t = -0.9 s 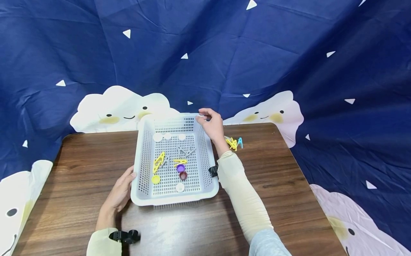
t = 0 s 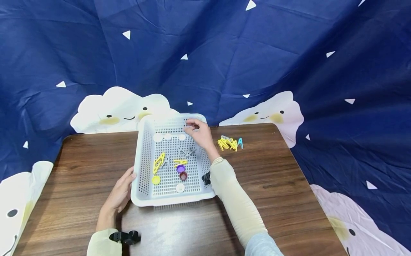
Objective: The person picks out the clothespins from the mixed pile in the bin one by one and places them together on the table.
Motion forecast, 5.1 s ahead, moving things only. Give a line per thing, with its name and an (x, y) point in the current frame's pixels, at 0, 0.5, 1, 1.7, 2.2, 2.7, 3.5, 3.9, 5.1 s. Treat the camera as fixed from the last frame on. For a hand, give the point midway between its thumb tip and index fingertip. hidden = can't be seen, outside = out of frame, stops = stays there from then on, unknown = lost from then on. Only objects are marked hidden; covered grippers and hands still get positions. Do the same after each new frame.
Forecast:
yellow clothespin: (160, 159) (160, 159) (160, 159) (160, 159) (160, 159) (159, 158) (160, 157) (161, 153) (166, 145)
right hand: (190, 125) (187, 131) (180, 135) (169, 144) (167, 152) (164, 155) (165, 156) (166, 151) (171, 142)

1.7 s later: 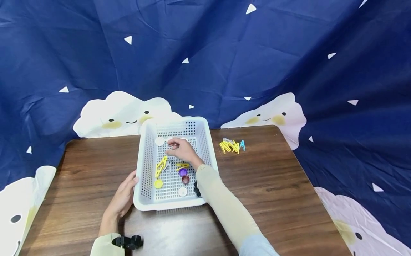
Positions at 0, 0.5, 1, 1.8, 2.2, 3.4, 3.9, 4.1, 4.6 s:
yellow clothespin: (162, 162) (162, 162) (162, 162) (162, 161) (163, 156) (168, 148) (171, 143) (173, 140) (180, 137)
right hand: (171, 147) (169, 155) (166, 159) (167, 159) (168, 155) (173, 145) (176, 141) (178, 139) (184, 135)

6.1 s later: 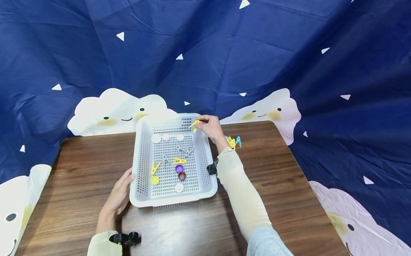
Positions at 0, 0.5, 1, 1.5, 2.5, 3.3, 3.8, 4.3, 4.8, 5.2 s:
yellow clothespin: (195, 124) (202, 124) (210, 128) (218, 131) (229, 138) (235, 140) (238, 142) (241, 143) (241, 144) (243, 146)
right hand: (200, 122) (207, 121) (216, 126) (224, 129) (236, 136) (241, 139) (244, 140) (247, 141) stops

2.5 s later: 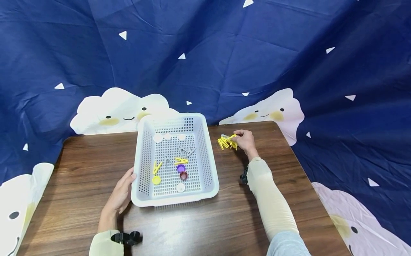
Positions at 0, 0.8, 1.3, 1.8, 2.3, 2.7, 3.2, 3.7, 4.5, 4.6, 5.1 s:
yellow clothespin: (231, 138) (237, 140) (240, 142) (243, 143) stops
right hand: (238, 136) (243, 139) (247, 140) (249, 141) (250, 141) (251, 140) (250, 137) (247, 134) (240, 129) (239, 129) (232, 127)

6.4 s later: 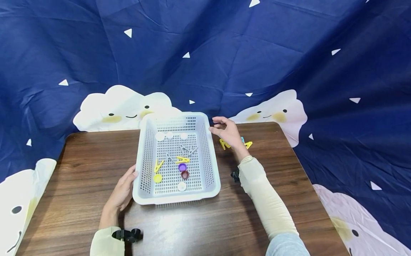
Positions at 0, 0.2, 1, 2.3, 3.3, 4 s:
right hand: (216, 124) (212, 125) (200, 129) (187, 138) (185, 148) (187, 153)

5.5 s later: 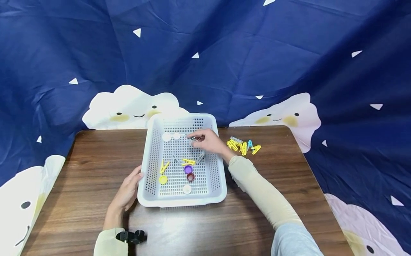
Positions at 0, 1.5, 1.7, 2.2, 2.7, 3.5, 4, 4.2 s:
gray clothespin: (193, 139) (214, 133) (216, 133) (222, 134) (226, 135) (225, 137) stops
right hand: (195, 140) (215, 132) (218, 132) (223, 133) (229, 134) (228, 134) (226, 137) (224, 137)

